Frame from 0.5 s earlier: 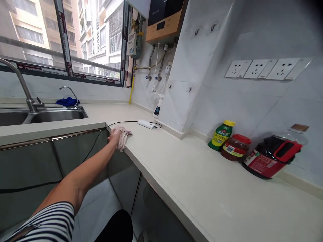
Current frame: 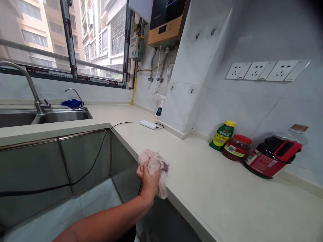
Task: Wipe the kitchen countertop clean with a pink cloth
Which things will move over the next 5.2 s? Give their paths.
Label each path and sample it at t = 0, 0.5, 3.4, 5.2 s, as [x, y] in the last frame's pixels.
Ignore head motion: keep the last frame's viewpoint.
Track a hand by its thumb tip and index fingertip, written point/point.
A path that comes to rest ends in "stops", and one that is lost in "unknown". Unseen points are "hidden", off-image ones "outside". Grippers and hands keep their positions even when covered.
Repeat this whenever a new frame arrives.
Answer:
pink cloth: [155, 169] [194, 210] outside hidden
left hand: [157, 170]/[148, 162] [186, 237]/[175, 198] unknown

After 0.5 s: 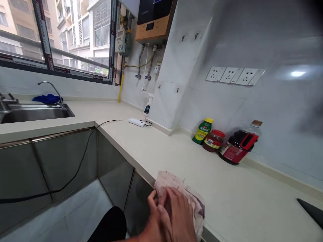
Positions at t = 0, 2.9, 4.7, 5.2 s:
pink cloth: [181, 198] outside hidden outside
right hand: [161, 210]/[165, 192] outside unknown

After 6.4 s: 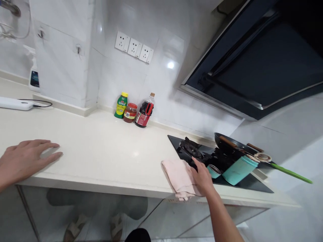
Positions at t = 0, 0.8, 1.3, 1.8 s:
pink cloth: [181, 179] [177, 166] [166, 143] [106, 145]
right hand: [194, 166]/[194, 159] [164, 158]/[171, 155] [155, 139]/[160, 137] [94, 158]/[93, 142]

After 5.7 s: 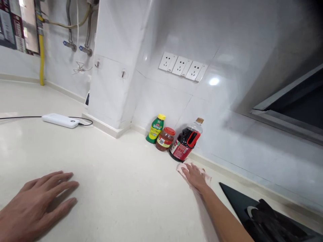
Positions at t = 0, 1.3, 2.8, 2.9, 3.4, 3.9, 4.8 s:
pink cloth: [194, 175] [101, 161] [84, 204] [118, 190] outside outside outside
left hand: [70, 199]/[77, 186] [65, 197]/[72, 185] [58, 187]/[72, 174] [63, 189]/[74, 177] [71, 197]/[79, 183] [68, 191]/[78, 179] [71, 194]/[80, 181]
right hand: [184, 168]/[185, 165] [76, 177]/[88, 156] [68, 225]/[76, 199] [112, 205]/[117, 187] outside outside/[57, 227] outside

